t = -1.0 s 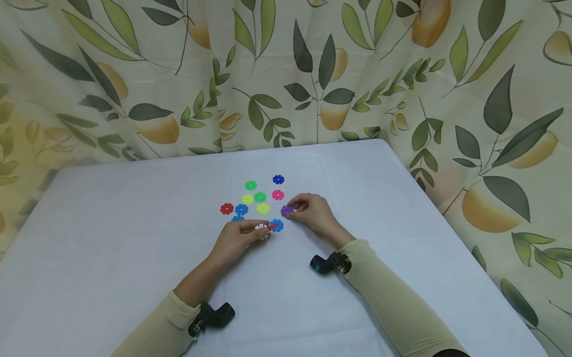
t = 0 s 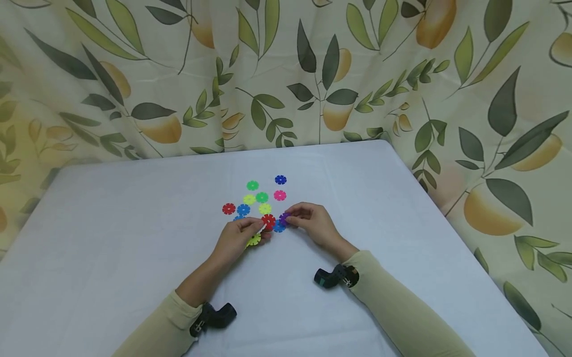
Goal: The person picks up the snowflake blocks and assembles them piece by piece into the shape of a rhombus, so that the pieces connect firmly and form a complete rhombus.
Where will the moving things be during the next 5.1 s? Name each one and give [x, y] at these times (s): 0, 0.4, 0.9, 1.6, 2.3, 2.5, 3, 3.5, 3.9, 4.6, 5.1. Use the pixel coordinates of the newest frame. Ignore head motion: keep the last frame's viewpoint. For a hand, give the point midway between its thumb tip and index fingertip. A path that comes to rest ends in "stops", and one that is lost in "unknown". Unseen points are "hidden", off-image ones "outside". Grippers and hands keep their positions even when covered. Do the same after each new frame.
chain of interlocked snowflake blocks: [263, 228] [260, 227] [261, 229] [261, 231] [265, 234] [266, 235] [268, 238] [270, 242] [264, 237] stops
purple snowflake block: [284, 219] [284, 220] [283, 219] [281, 221] [280, 223] [279, 224] [278, 227] [275, 228] [271, 222] stops
right hand: [296, 216] [294, 220] [294, 220] [292, 220] [291, 223] [291, 224] [289, 227] [287, 223] stops

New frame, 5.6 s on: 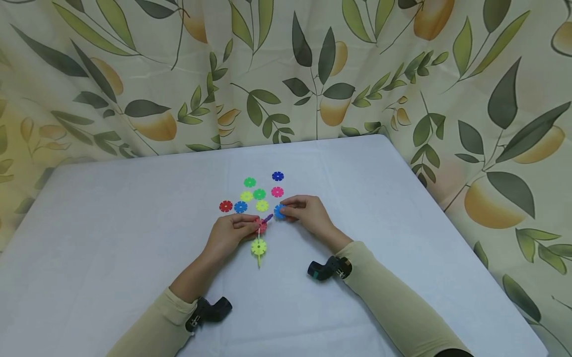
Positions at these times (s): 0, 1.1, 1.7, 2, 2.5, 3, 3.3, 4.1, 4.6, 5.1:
purple snowflake block: [267, 218] [267, 221] [268, 225] [266, 221] [262, 229] stops
light blue snowflake block: [280, 211] [277, 215] [275, 219] [273, 214] [267, 220] stops
right hand: [290, 208] [285, 212] [285, 213] [284, 210] [281, 217] [277, 219] [278, 220] [289, 187] stops

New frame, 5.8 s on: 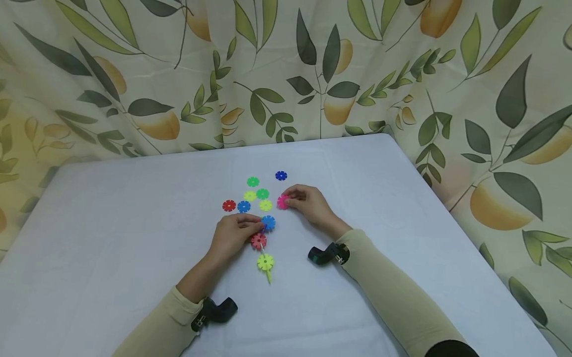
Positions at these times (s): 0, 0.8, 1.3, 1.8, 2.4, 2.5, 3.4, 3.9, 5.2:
pink snowflake block: [283, 201] [279, 214] [279, 216] [276, 220] [273, 216] stops
dark blue snowflake block: [281, 176] [281, 176] [281, 176] [281, 176] [281, 176] [281, 176] [280, 176] [282, 175] [284, 195]
right hand: [295, 198] [290, 212] [289, 214] [285, 217] [284, 216] [285, 212] [293, 170] [292, 175] [296, 191]

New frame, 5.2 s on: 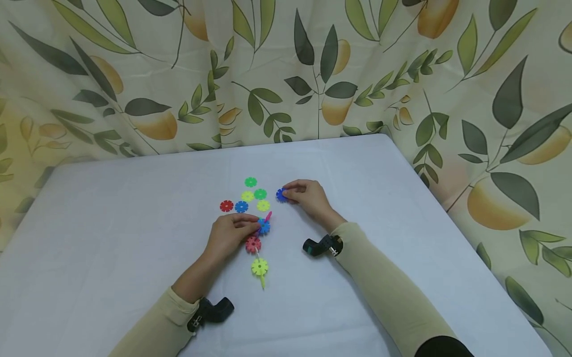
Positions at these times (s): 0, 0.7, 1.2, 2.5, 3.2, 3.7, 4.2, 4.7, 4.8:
chain of interlocked snowflake blocks: [253, 245] [253, 244] [253, 245] [252, 247] [244, 262] [234, 258] stops
purple snowflake block: [257, 235] [257, 235] [257, 235] [256, 238] [246, 252] [235, 248] stops
light blue snowflake block: [264, 227] [263, 227] [263, 227] [262, 230] [248, 241] [238, 238] stops
pink snowflake block: [269, 216] [269, 216] [269, 216] [267, 218] [253, 227] [242, 225] stops
dark blue snowflake block: [282, 195] [276, 207] [273, 209] [270, 211] [257, 222] [247, 218] stops
left hand: [271, 224] [271, 224] [270, 224] [270, 223] [262, 219] [253, 215] stops
right hand: [293, 191] [288, 202] [285, 205] [282, 208] [269, 217] [271, 213] [265, 221] stops

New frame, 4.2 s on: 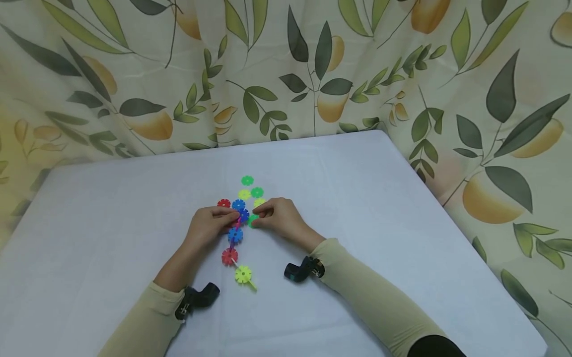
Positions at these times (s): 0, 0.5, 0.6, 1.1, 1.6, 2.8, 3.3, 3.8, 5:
right hand: [262, 219] [264, 220] [264, 220] [267, 216] [267, 216] [263, 218] [263, 217] [274, 203] [273, 203]

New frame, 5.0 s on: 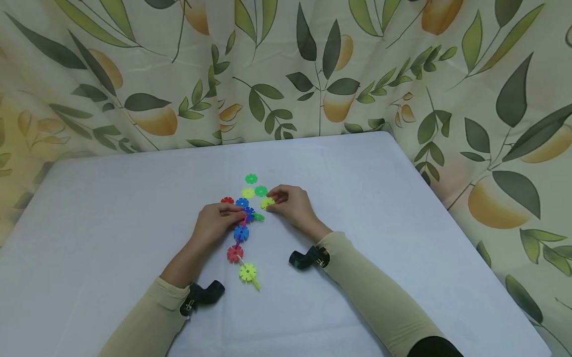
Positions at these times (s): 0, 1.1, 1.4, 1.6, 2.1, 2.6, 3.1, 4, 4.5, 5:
yellow snowflake block: [267, 202] [271, 216] [270, 220] [269, 222] stops
right hand: [277, 202] [281, 213] [281, 217] stops

